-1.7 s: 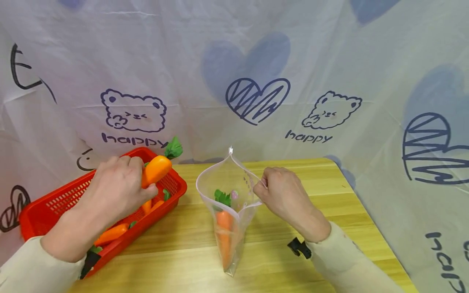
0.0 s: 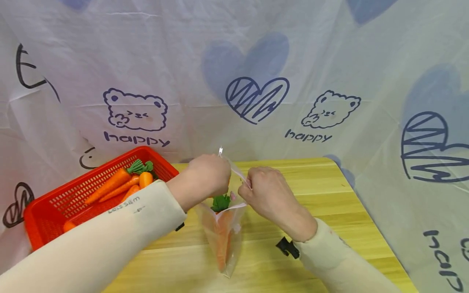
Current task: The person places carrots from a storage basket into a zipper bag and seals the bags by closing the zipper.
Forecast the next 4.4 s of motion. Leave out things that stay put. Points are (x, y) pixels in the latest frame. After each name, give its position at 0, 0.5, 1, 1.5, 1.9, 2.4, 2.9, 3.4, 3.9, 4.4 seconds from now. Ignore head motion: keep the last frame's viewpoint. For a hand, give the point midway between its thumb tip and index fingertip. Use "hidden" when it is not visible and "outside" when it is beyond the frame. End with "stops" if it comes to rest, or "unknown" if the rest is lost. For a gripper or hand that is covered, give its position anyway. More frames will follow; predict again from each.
clear zipper bag: (224, 221) (222, 221) (237, 207) (239, 201) (233, 204) stops
orange carrot with leafy top: (219, 197) (226, 208) (238, 210) (236, 203) (237, 207) stops
left hand: (220, 186) (225, 195) (203, 174) (206, 173) (196, 173) (195, 183) (179, 177) (150, 174) (148, 179) (150, 187)
right hand: (248, 187) (248, 187) (269, 175) (267, 171) (265, 175) (265, 180) (262, 180) stops

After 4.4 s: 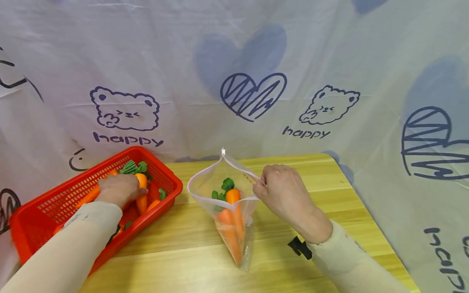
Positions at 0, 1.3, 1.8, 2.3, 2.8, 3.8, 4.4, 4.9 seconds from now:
clear zipper bag: (228, 208) (226, 208) (226, 208) (226, 208) (224, 208) (221, 221) (222, 231) (229, 229)
orange carrot with leafy top: (141, 192) (133, 189) (129, 187) (118, 193) hidden (194, 198) (202, 209) (225, 228)
left hand: (144, 190) (136, 187) (137, 183) (138, 183) (144, 177) (198, 191) (211, 196) (219, 198)
right hand: (260, 184) (260, 186) (260, 187) (260, 187) (258, 185) (246, 190) (241, 194) (246, 191)

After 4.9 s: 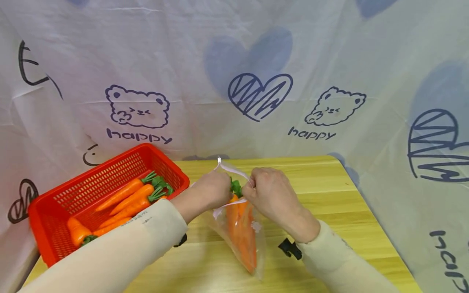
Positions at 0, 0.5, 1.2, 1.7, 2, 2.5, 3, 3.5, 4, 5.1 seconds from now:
clear zipper bag: (234, 223) (241, 209) (228, 201) stops
orange carrot with leafy top: (246, 221) (255, 211) (232, 215) (241, 214) stops
orange carrot with leafy top: (234, 211) (243, 213) hidden hidden hidden hidden hidden hidden hidden hidden
left hand: (225, 193) (198, 195) (196, 174) (195, 173) (196, 171) (193, 167) (160, 170) (139, 192) (135, 204) (138, 204)
right hand: (251, 187) (271, 177) (270, 176) (260, 173) (260, 174) stops

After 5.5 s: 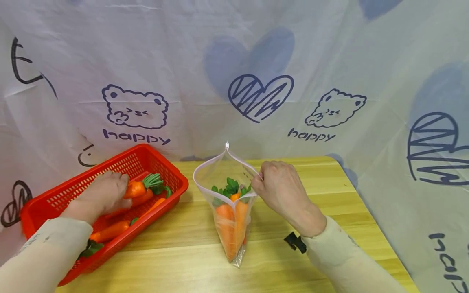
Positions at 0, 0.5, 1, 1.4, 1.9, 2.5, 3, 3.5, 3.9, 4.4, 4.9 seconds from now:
clear zipper bag: (229, 203) (229, 204) (229, 205) (227, 206) (228, 210) (226, 221) (226, 226) (227, 224) (233, 216) (232, 205) (229, 207)
orange carrot with spiky stem: (127, 192) (130, 179) (139, 169) (169, 167) (204, 181) (203, 195) (213, 205) (228, 221) (237, 226) (229, 212) hidden
left hand: (135, 189) (134, 180) (141, 172) (166, 172) (196, 182) (214, 186) (220, 194) (222, 199) (204, 178) (203, 174) (192, 189)
right hand: (260, 180) (261, 181) (261, 180) (258, 180) (254, 182) (246, 188) (241, 193) (243, 190) (258, 187) (265, 180) (260, 178)

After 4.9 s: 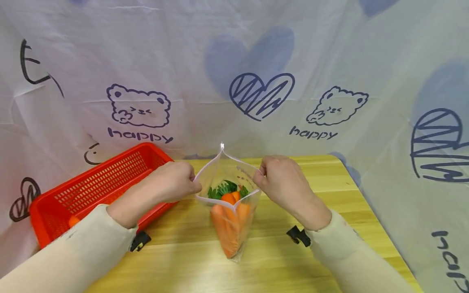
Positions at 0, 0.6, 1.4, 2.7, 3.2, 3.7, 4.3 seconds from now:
orange carrot with spiky stem: (125, 197) (125, 197) (125, 197) (125, 197) (132, 190) (130, 185) (128, 180)
left hand: (193, 185) (192, 176) (152, 185) (134, 190) (136, 194) (135, 188) (136, 183)

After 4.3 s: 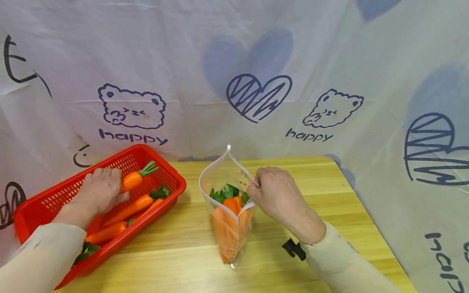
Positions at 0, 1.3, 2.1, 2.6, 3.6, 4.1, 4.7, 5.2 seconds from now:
clear zipper bag: (229, 207) (227, 209) (227, 214) (225, 220) (233, 211) (235, 208) (231, 210) (231, 210)
orange carrot with spiky stem: (122, 186) (173, 180) (198, 191) (217, 197) (229, 212) (228, 213) (224, 216) (225, 216)
left hand: (128, 187) (173, 181) (200, 192) (219, 190) (204, 179) (205, 182) (195, 183) (196, 178)
right hand: (254, 186) (254, 185) (248, 186) (241, 189) (253, 184) (263, 176) (260, 182) (257, 184)

